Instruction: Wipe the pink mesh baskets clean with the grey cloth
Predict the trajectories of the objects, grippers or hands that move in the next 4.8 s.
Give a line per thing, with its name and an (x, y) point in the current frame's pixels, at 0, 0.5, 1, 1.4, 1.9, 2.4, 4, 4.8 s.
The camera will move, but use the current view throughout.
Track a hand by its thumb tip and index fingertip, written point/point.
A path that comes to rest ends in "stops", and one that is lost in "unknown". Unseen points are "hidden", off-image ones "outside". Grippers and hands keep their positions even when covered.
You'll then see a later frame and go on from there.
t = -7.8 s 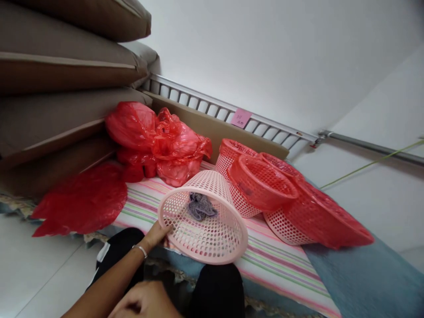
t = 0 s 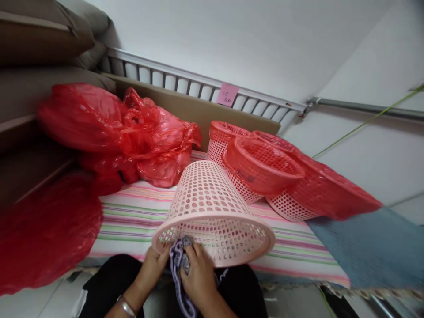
grey-purple cloth: (181, 265) (191, 212) (188, 237) (184, 265) (186, 231) (192, 217) hidden hidden
right hand: (187, 266)/(182, 247) (188, 205)/(187, 200) unknown

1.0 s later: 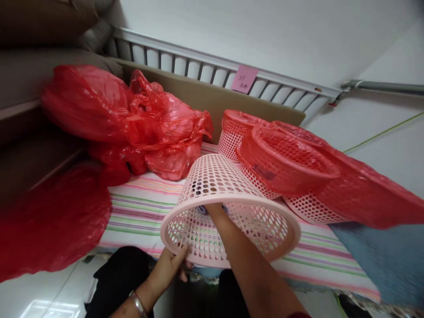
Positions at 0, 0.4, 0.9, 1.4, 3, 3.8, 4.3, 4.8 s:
pink mesh basket: (224, 208) (224, 214) (219, 210) (219, 209) (220, 207) (223, 208) (218, 206) (217, 217)
grey-purple cloth: (195, 233) (191, 262) (194, 227) (200, 213) hidden hidden (192, 220) (192, 249)
left hand: (190, 244)/(190, 262) (188, 245)/(190, 253) (179, 239)/(174, 249) (179, 238)/(177, 248) (183, 238)/(183, 235) (182, 240)/(183, 239) (181, 239)/(181, 240) (172, 243)/(176, 240)

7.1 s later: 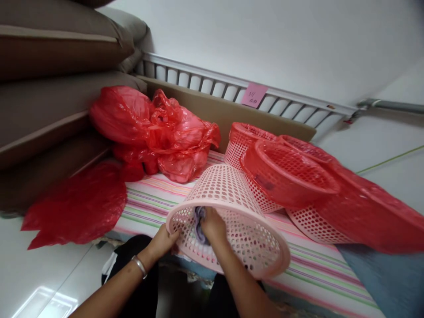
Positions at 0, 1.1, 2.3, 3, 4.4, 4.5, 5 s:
grey-purple cloth: (201, 225) (206, 207) (207, 206) (193, 246) (193, 246) (194, 242) (202, 206)
left hand: (185, 227)/(185, 224) (189, 239)/(187, 242) (187, 231)/(186, 235) (192, 234)/(189, 239) (190, 235)/(190, 243) (190, 234)/(190, 238) (186, 237)/(189, 244)
right hand: (205, 218)/(205, 206) (208, 194)/(208, 190) (209, 193)/(208, 188) (201, 248)/(200, 230) (200, 254)/(198, 234) (201, 251)/(198, 232) (199, 211)/(201, 206)

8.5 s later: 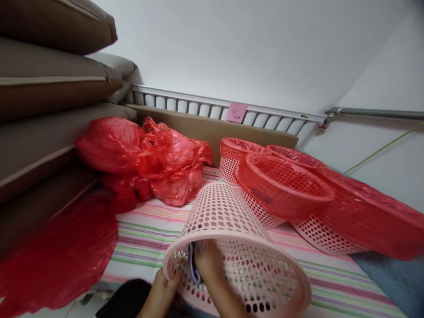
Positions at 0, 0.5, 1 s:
grey-purple cloth: (195, 261) (200, 264) (210, 245)
left hand: (186, 267)/(187, 264) (187, 267)/(183, 254) (187, 270)/(183, 260)
right hand: (200, 243)/(198, 235) (205, 246)/(201, 235) (210, 223)/(208, 218)

